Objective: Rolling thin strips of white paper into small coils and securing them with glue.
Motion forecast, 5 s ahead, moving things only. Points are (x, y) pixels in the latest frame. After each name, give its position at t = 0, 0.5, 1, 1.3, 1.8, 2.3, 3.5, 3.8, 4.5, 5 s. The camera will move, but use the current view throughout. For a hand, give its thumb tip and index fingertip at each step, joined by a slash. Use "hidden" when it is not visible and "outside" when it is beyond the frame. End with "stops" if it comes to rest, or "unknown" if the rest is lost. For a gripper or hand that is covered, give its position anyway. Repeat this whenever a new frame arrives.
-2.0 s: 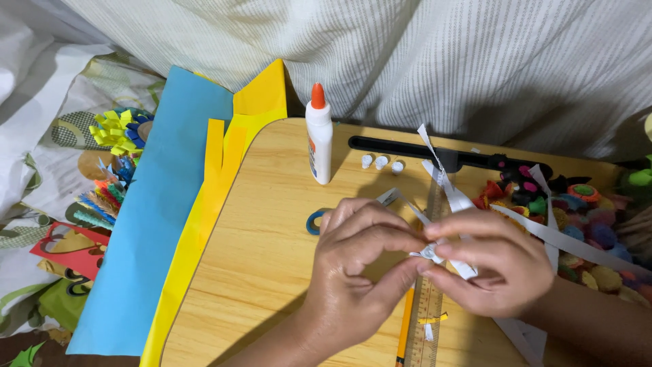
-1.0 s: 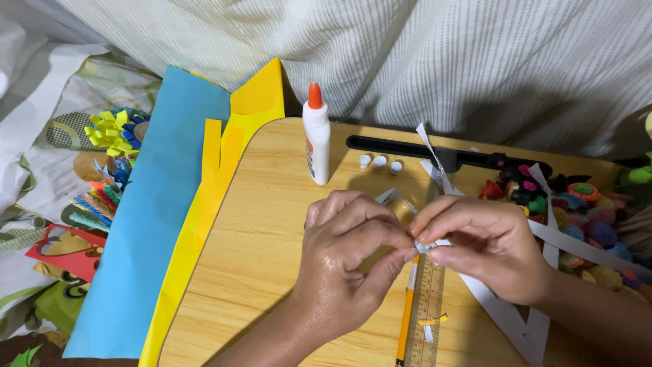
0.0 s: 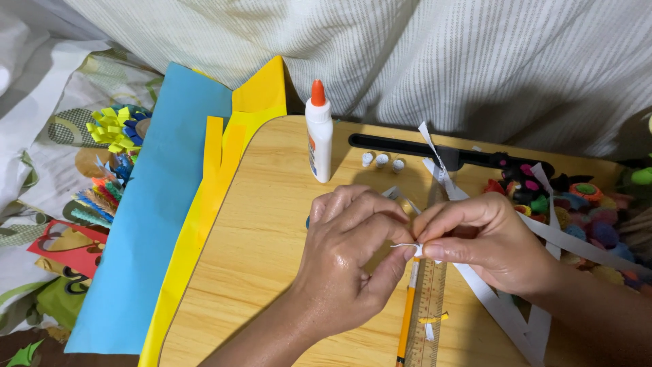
small white paper coil: (418, 250) (425, 244) (426, 245) (424, 243) (424, 244) (423, 247) (418, 248) (418, 250) (413, 242) (408, 218)
left hand: (413, 245)/(407, 246) (412, 245)/(412, 238) (413, 244)/(411, 247) (414, 245)/(410, 242) (417, 247)/(410, 246) (421, 250)/(409, 245) (416, 243)/(408, 242) (418, 245)/(409, 246) (414, 241)/(408, 240) (318, 183)/(327, 168)
right hand: (429, 255)/(424, 244) (422, 262)/(425, 243) (424, 262)/(424, 242) (424, 256)/(419, 238) (430, 260)/(432, 242) (425, 267)/(424, 241) (405, 257)/(414, 239) (410, 255)/(418, 233) (408, 254)/(418, 242) (420, 225)/(416, 215)

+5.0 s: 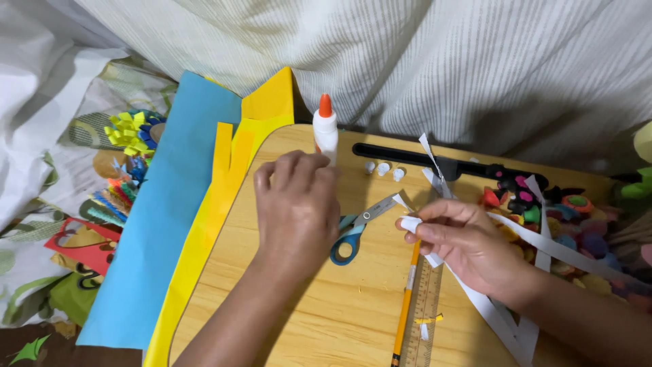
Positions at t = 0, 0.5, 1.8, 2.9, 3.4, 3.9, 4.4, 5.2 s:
white glue bottle with orange cap: (326, 136) (331, 141) (330, 154) (335, 161) (333, 166) (305, 146) (353, 192) (361, 197)
small white paper coil: (411, 224) (386, 247) (404, 234) (408, 241) (409, 241) (408, 241) (415, 243) (413, 246)
left hand: (326, 189)/(335, 175) (300, 175)/(368, 153) (350, 182)/(338, 154) (362, 199)/(360, 180) (366, 206)/(362, 187) (341, 183)/(322, 158) (386, 216)/(386, 194) (401, 239)/(396, 200)
right hand: (422, 231)/(418, 221) (394, 256)/(390, 245) (417, 241)/(407, 229) (422, 248)/(410, 235) (422, 249)/(411, 238) (422, 250)/(412, 234) (414, 254)/(418, 244) (423, 258)/(420, 248)

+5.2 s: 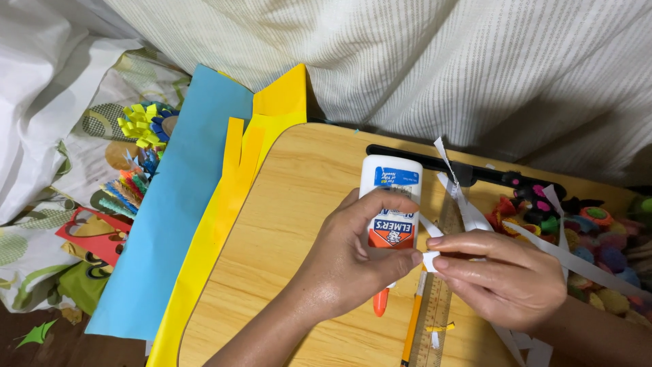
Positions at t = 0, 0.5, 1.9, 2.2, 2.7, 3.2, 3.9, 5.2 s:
white glue bottle with orange cap: (389, 216) (386, 216) (386, 216) (385, 216) (390, 216) (389, 214) (388, 215) (365, 182)
small white paper coil: (431, 261) (427, 259) (427, 262) (426, 262) (429, 267) (429, 272) (428, 273) (420, 282)
left hand: (419, 254)/(416, 214) (413, 254)/(415, 212) (413, 254)/(411, 210) (413, 254)/(411, 210) (425, 263)/(413, 214) (430, 266)/(412, 210) (429, 266)/(411, 210) (388, 214)/(293, 128)
right hand: (439, 273)/(437, 263) (434, 267)/(431, 260) (437, 270)/(431, 262) (436, 272)/(431, 264) (435, 270)/(436, 267) (429, 270)/(432, 262) (428, 272)/(434, 268) (421, 288)/(424, 278)

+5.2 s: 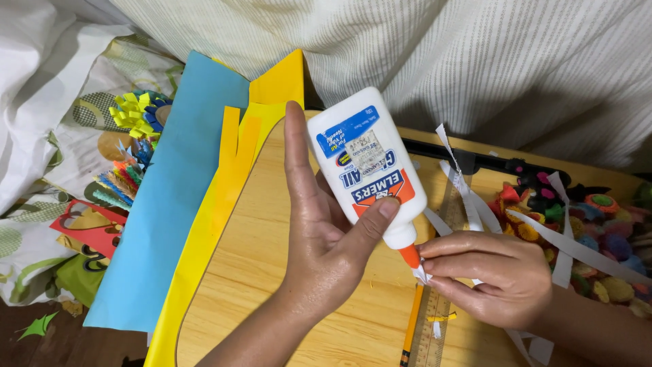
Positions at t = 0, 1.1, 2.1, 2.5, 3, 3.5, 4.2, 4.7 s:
white glue bottle with orange cap: (368, 166) (370, 167) (329, 102) (343, 106) (348, 128) stops
small white paper coil: (423, 272) (424, 269) (425, 260) (425, 256) (438, 236) (445, 231) (442, 243) (442, 249)
left hand: (391, 202)/(289, 113) (398, 210)/(287, 115) (343, 148)/(341, 130) (350, 141)/(351, 127) (392, 185)/(393, 175) (448, 247)/(437, 245) (433, 245)/(426, 257) (429, 248)/(421, 257)
right hand: (424, 278)/(427, 269) (425, 276)/(431, 266) (424, 269)/(429, 264) (422, 263)/(429, 260) (436, 239)/(443, 242) (452, 240)/(453, 239) (442, 249)/(457, 237) (445, 254)/(458, 236)

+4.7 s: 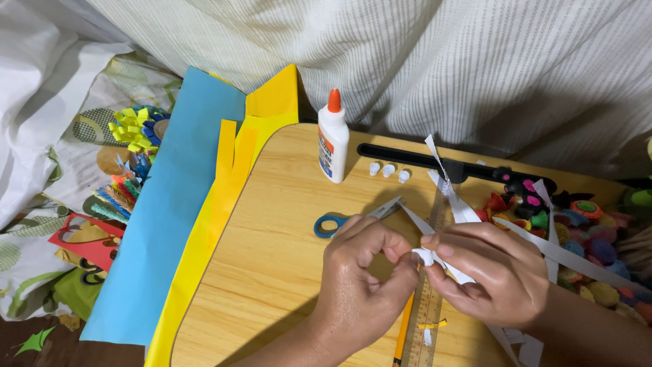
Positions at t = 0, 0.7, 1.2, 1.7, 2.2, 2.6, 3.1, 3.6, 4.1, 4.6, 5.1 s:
small white paper coil: (425, 256) (426, 263) (431, 267) (434, 270) (436, 276) (424, 253) (414, 248) (410, 247) (419, 252) (425, 256) (430, 257)
left hand: (412, 255)/(404, 264) (418, 258)/(410, 266) (427, 262)/(416, 268) (431, 267)/(420, 269) (433, 277)/(416, 200) (425, 260)/(392, 190) (418, 254)/(382, 193) (413, 253)/(381, 198) (421, 260)/(399, 212) (430, 262)/(400, 218) (418, 264)/(406, 219)
right hand: (430, 260)/(440, 244) (428, 273)/(434, 268) (429, 275)/(438, 273) (436, 285)/(475, 283) (433, 284)/(475, 269) (424, 279)/(451, 237) (433, 271)/(449, 234) (421, 263)/(422, 239) (416, 258)/(430, 244) (419, 268)/(430, 261) (422, 270)/(438, 252)

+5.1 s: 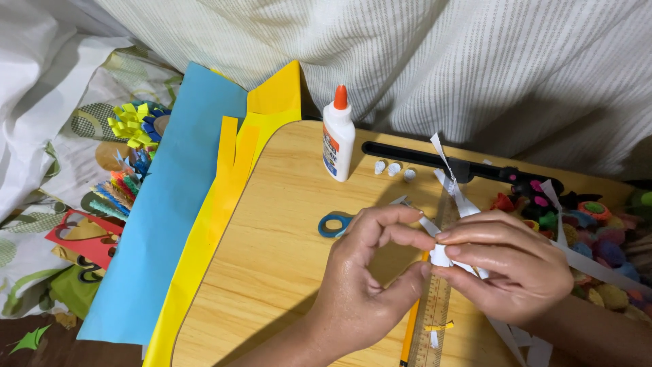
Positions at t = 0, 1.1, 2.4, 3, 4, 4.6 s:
small white paper coil: (440, 256) (425, 247) (421, 248) (422, 240) (418, 233) (415, 241)
left hand: (428, 263)/(416, 217) (418, 248)/(404, 226) (413, 252)/(407, 234) (418, 256)/(408, 220) (413, 243)/(395, 206) (413, 248)/(394, 209)
right hand: (431, 269)/(447, 251) (418, 265)/(432, 253) (432, 260)/(441, 228) (433, 248)/(439, 215) (429, 246)/(428, 228) (421, 261)/(418, 241)

